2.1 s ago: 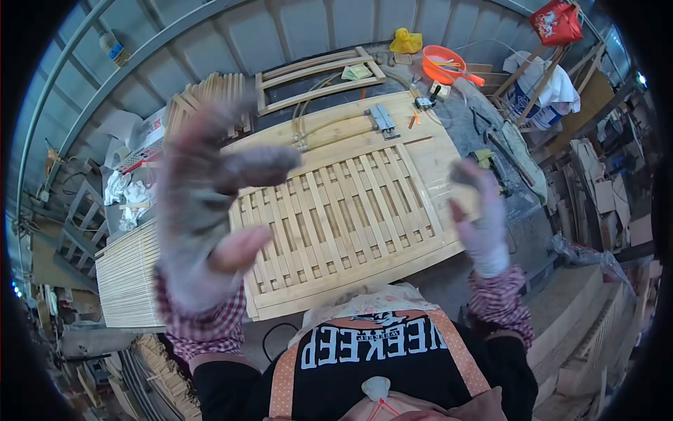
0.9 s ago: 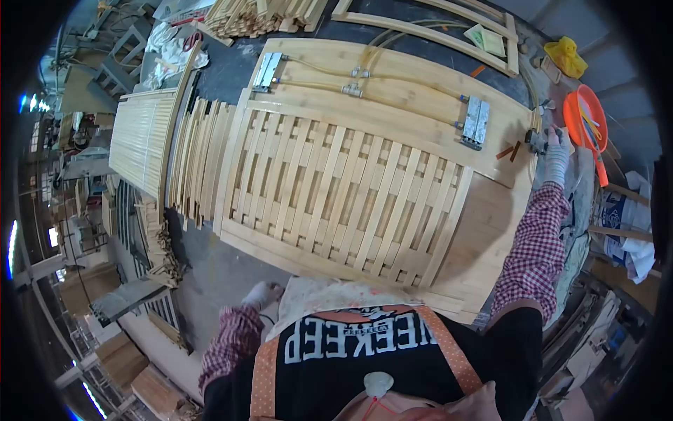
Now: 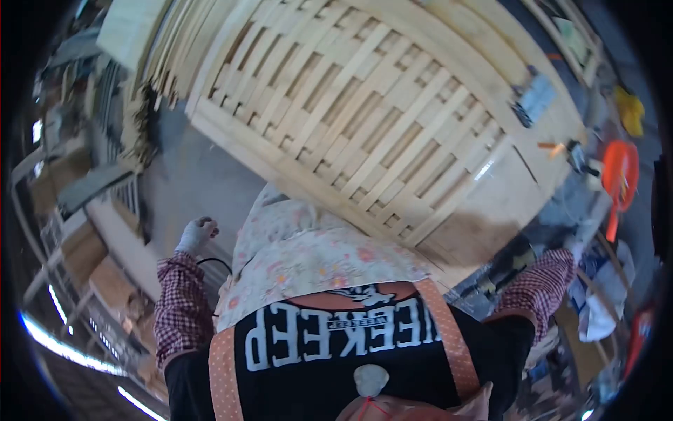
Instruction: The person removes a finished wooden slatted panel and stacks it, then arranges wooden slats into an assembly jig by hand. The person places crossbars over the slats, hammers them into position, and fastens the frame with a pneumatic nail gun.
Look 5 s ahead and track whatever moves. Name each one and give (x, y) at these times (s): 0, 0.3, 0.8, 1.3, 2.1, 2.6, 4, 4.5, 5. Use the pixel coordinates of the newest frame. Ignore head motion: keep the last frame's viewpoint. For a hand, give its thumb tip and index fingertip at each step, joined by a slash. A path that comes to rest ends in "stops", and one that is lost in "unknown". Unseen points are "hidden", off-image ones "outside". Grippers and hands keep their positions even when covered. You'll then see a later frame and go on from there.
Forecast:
dark metal hand tool: hidden hidden (542, 213) (314, 190) (303, 187) (309, 183) (307, 190) (307, 187) (306, 193)
left hand: (212, 225)/(215, 227) (235, 219)/(235, 220) (308, 195)/(316, 169) (290, 225)/(293, 218) (246, 149)/(262, 124) stops
right hand: (580, 222)/(587, 214) (571, 215)/(577, 208) (497, 236)/(500, 211) (307, 193)/(334, 162) (304, 214)/(324, 192) (307, 207)/(321, 191) (305, 217)/(311, 203) (314, 216)/(325, 189) (311, 218)/(325, 193)

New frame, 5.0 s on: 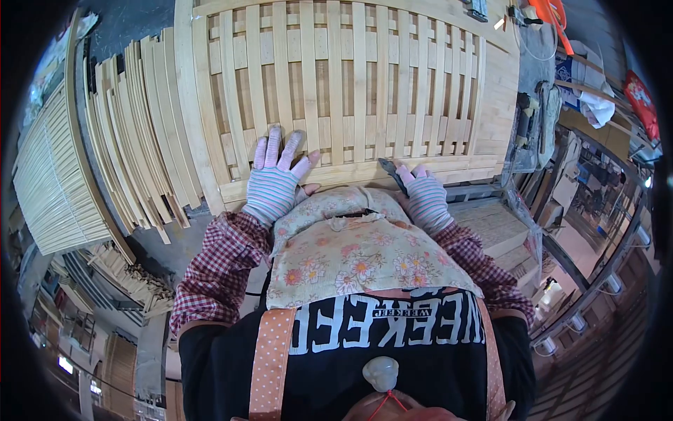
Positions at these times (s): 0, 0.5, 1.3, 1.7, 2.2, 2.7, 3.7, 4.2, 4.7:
slatted wooden panel: (342, 84) (342, 84) (342, 84) (342, 84) (334, 82) (347, 89) (407, 95) (462, 168) (412, 279)
dark metal hand tool: (395, 176) (431, 164) hidden hidden hidden hidden hidden hidden hidden
left hand: (314, 187)/(318, 150) (317, 187)/(320, 153) (344, 206)/(335, 184) (349, 217)/(335, 198) (296, 200)/(262, 191) (203, 104)/(216, 113) (210, 182)/(209, 180) (415, 71)/(412, 78) (436, 233)/(439, 227)
right hand: (404, 193)/(400, 166) (418, 183)/(425, 153) (559, 59)/(564, 60) (503, 9)/outside (458, 21)/(454, 5) (366, 112)/(353, 89) (491, 139)/(512, 128) (457, 236)/(464, 242) (391, 316)/(392, 318)

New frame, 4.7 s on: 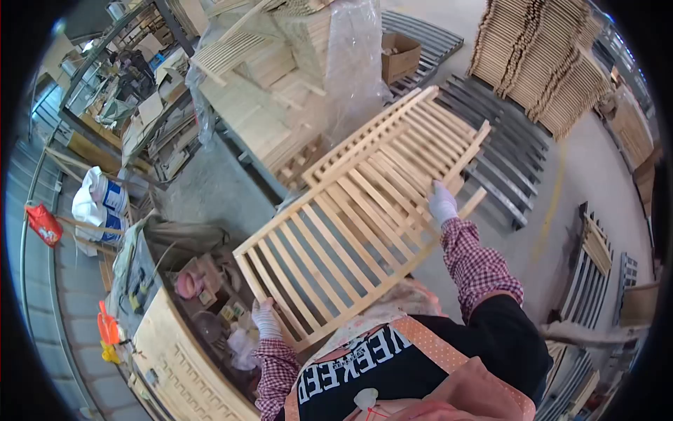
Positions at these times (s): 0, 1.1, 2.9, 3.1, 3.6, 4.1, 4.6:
slatted wooden panel: (342, 247) (384, 167) (367, 245) stops
left hand: (264, 299)/(260, 294) (346, 377)/(345, 374) (376, 385)/(372, 384) outside outside outside outside
right hand: (430, 195)/(434, 183) (425, 186)/(431, 180) (371, 317)/(368, 312) (334, 402)/(330, 401) outside outside outside

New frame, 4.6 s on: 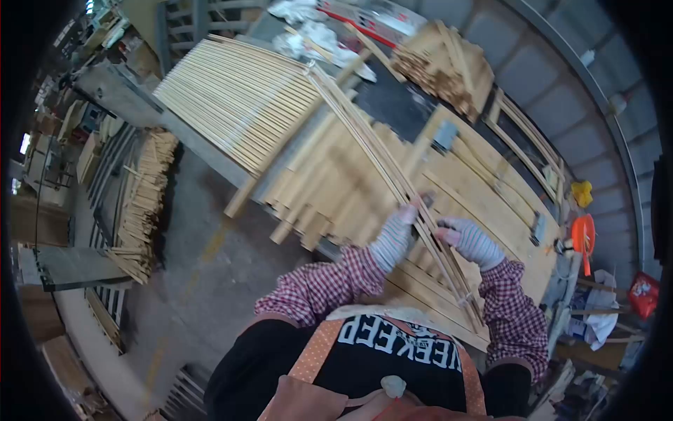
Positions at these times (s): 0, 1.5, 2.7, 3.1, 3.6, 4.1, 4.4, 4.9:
long wooden rail: (400, 184) (419, 258) (496, 207) stops
long wooden rail: (391, 189) (421, 278) (433, 308) (430, 303) stops
short wooden crossbar: hidden hidden hidden hidden hidden (497, 97) (522, 160) (424, 215)
short wooden crossbar: hidden hidden hidden hidden hidden (494, 97) (534, 183) (528, 289)
left hand: (412, 200)/(426, 197) (459, 308)/(452, 295) (420, 298)/(427, 284) (456, 233)/(454, 225) (481, 105)/(476, 95) (482, 104)/(474, 103) (508, 204)/(503, 212) (401, 259)/(395, 247)
right hand: (444, 238)/(442, 231) (490, 304)/(485, 292) (513, 341)/(512, 342) (530, 267)/(531, 264) (508, 240)/(509, 245) (509, 240)/(510, 243) (511, 244)/(504, 241) (518, 299)/(516, 303)

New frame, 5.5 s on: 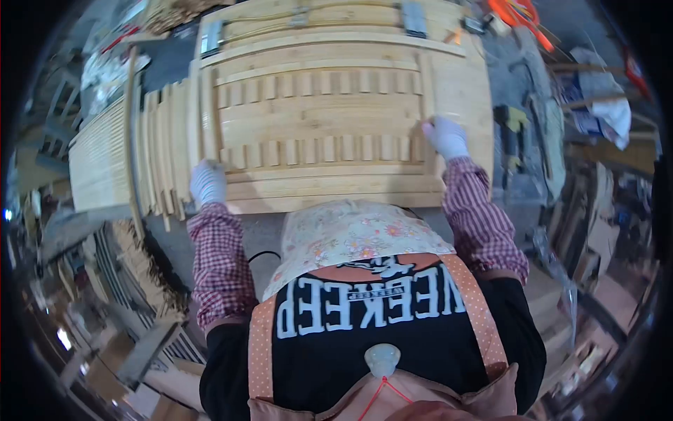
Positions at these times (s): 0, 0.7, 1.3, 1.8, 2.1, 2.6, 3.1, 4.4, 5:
short wooden crossbar: (209, 121) (200, 134) (202, 126) stops
bundle of wooden slats: hidden hidden (164, 146) (163, 147) (156, 142) (146, 142) (350, 70) (347, 106) (328, 114)
left hand: (217, 167)/(212, 168) (207, 178)/(205, 177) (185, 151)/(169, 152) (176, 154)/(158, 149) (170, 159)/(153, 150) (154, 157)/(142, 148) (346, 109)/(343, 86) (347, 131)/(351, 125) (336, 127)/(337, 130)
right hand: (424, 125)/(434, 129) (424, 123)/(435, 127) (412, 142)/(413, 142) (290, 159)/(294, 143) (308, 183)/(312, 169) (342, 155)/(346, 144) (362, 99)/(367, 84) (385, 116)/(391, 122) (406, 111)/(413, 114)

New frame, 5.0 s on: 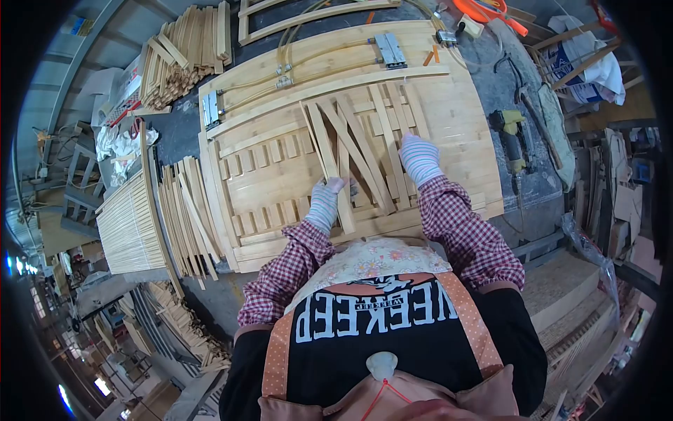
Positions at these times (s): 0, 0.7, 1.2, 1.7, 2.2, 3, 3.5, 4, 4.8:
bundle of wooden slats: (331, 166) (321, 168) (312, 174) (301, 170) (292, 179) (301, 176) (293, 171) (295, 165) (262, 164)
left hand: (341, 178)/(343, 179) (337, 181)/(333, 182) (326, 181)/(328, 185) (313, 179)/(315, 181) (302, 190)/(306, 190) (320, 194)/(315, 189) (308, 186)/(307, 181) (295, 182)/(293, 177) (270, 185)/(268, 177)
right hand: (403, 146)/(410, 147) (412, 147)/(418, 151) (371, 155)/(381, 154) (363, 162)/(374, 164) (359, 160)/(367, 160) (327, 171)/(338, 170) (331, 167)/(341, 167) (319, 174)/(329, 173) (304, 177)/(314, 179)

